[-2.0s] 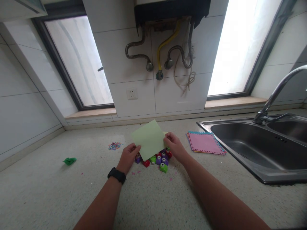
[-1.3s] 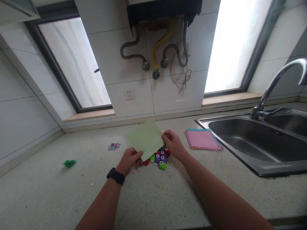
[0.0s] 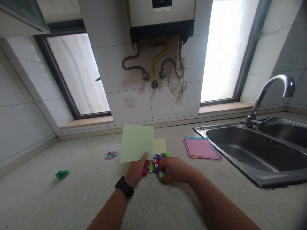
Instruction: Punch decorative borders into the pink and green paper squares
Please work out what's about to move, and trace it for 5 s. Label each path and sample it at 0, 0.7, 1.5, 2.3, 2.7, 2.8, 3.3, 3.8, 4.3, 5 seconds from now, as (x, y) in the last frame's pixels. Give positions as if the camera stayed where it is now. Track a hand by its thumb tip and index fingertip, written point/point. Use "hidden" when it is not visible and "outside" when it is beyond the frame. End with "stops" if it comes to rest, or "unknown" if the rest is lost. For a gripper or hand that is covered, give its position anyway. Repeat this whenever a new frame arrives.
light green paper square: (137, 142) (134, 147) (136, 150) (136, 147) (131, 143) (129, 143) (130, 142) (130, 142) (131, 142) (132, 144)
green craft punch: (162, 175) (161, 148) (163, 148) (163, 150) (158, 167) (157, 174) (156, 178) stops
left hand: (147, 153)/(149, 167) (144, 157)/(143, 172) (147, 161)/(145, 172) (146, 159)/(143, 174) (142, 153)/(140, 169) (141, 153)/(139, 168) (140, 153)/(139, 166) (140, 152)/(139, 166) (141, 153)/(140, 166) (143, 154)/(141, 168)
right hand: (163, 181)/(160, 174) (162, 150)/(165, 144) (162, 152)/(163, 146) (160, 152)/(159, 147) (157, 173)/(156, 165) (156, 180)/(154, 171) (156, 176)/(153, 165) (158, 164)/(152, 160) (157, 162)/(155, 161) (160, 150)/(160, 149)

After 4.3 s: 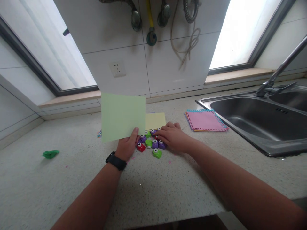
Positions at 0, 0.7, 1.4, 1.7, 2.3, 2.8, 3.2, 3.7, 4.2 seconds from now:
light green paper square: (123, 116) (125, 118) (125, 119) (127, 121) (133, 127) (132, 129) (131, 130) (140, 122) (140, 120)
red craft punch: hidden (159, 124) (166, 116) (172, 114) (174, 114) (174, 116) (170, 118) (162, 127) (157, 135)
left hand: (137, 129)/(137, 143) (140, 130)/(138, 144) (141, 130)/(139, 145) (142, 133)/(141, 146) (146, 137)/(146, 139) (145, 138)/(144, 136) (145, 137)/(145, 136) (146, 137)/(148, 140) (149, 135)/(149, 144)
right hand: (157, 137)/(154, 136) (160, 124)/(161, 123) (167, 118)/(167, 113) (169, 122)/(174, 111) (171, 123)/(176, 110) (170, 124)/(176, 113) (168, 127)/(170, 115) (160, 124)/(162, 131) (156, 131)/(157, 138)

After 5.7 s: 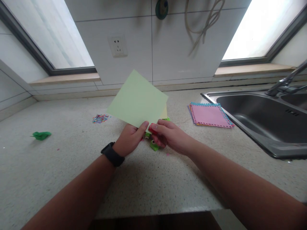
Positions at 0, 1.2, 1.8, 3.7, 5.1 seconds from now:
light green paper square: (138, 102) (144, 110) (141, 97) (153, 116) (140, 102)
red craft punch: (153, 128) (161, 124) (160, 122) hidden (158, 129)
left hand: (149, 122)/(152, 133) (147, 122)/(144, 135) (149, 122)/(146, 127) (145, 121)/(145, 127) (148, 119)/(151, 127)
right hand: (150, 125)/(155, 134) (159, 122)/(161, 129) (158, 121)/(160, 128) (154, 127)/(156, 133) (154, 127)/(156, 131)

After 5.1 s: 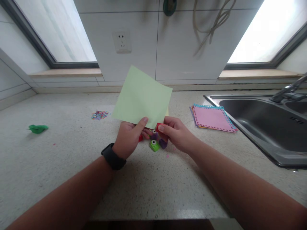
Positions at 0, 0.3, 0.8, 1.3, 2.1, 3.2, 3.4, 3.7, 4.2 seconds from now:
light green paper square: (142, 100) (143, 100) (141, 98) (138, 98) (151, 104) (150, 109) (150, 107) (131, 95) (133, 96)
red craft punch: (160, 128) (161, 128) (163, 125) (167, 120) (169, 128) (160, 131) stops
left hand: (149, 117)/(152, 126) (150, 118)/(153, 128) (150, 117)/(153, 124) (148, 117)/(151, 121) (144, 120)/(148, 128) (140, 120)/(141, 127) (141, 119)/(138, 128) (129, 109)/(127, 120) (131, 110)/(129, 121)
right hand: (156, 126)/(158, 131) (157, 126)/(156, 130) (158, 124)/(160, 128) (166, 116)/(167, 124) (162, 129)/(161, 127) (165, 117)/(165, 122) (166, 115)/(165, 117) (164, 125)/(160, 122) (162, 133)/(159, 127)

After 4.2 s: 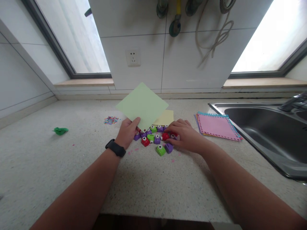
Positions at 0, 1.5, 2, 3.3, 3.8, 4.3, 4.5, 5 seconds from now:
light green paper square: (142, 105) (144, 106) (147, 105) (146, 108) (145, 107) (147, 108) (149, 108) (152, 110)
purple craft punch: (157, 139) (164, 125) (184, 110) (185, 114) (186, 115) (181, 117) (176, 120) (171, 125)
left hand: (140, 117)/(139, 127) (143, 118)/(141, 127) (145, 119)/(143, 136) (146, 122)/(142, 137) (146, 123)/(144, 137) (146, 123)/(144, 139) (148, 124)/(144, 139) (149, 124)/(147, 139)
right hand: (168, 139)/(165, 133) (166, 125)/(165, 123) (183, 114)/(186, 106) (178, 120)/(183, 114) (178, 120)/(184, 114) (178, 120)/(177, 116) (174, 121)/(172, 121) (169, 123)/(170, 131)

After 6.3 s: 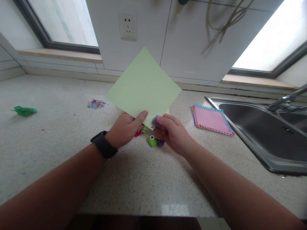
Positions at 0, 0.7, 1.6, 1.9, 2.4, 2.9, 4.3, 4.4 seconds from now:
light green paper square: (143, 88) (143, 87) (141, 88) (141, 89) (140, 87) (132, 84) (124, 83) (121, 82)
purple craft punch: (157, 121) (156, 121) (156, 121) (157, 121) (160, 117) (157, 127) (153, 131) (153, 131)
left hand: (148, 112)/(141, 127) (148, 111)/(139, 129) (148, 111)/(141, 129) (149, 111)/(141, 129) (148, 110)/(141, 130) (139, 103)/(137, 122) (132, 102)/(130, 115) (130, 101)/(129, 113)
right hand: (155, 117)/(162, 125) (154, 119)/(160, 126) (153, 118)/(156, 126) (154, 118)/(157, 125) (159, 113)/(162, 123) (155, 125)/(157, 128) (174, 115)/(169, 114) (170, 120)/(162, 116)

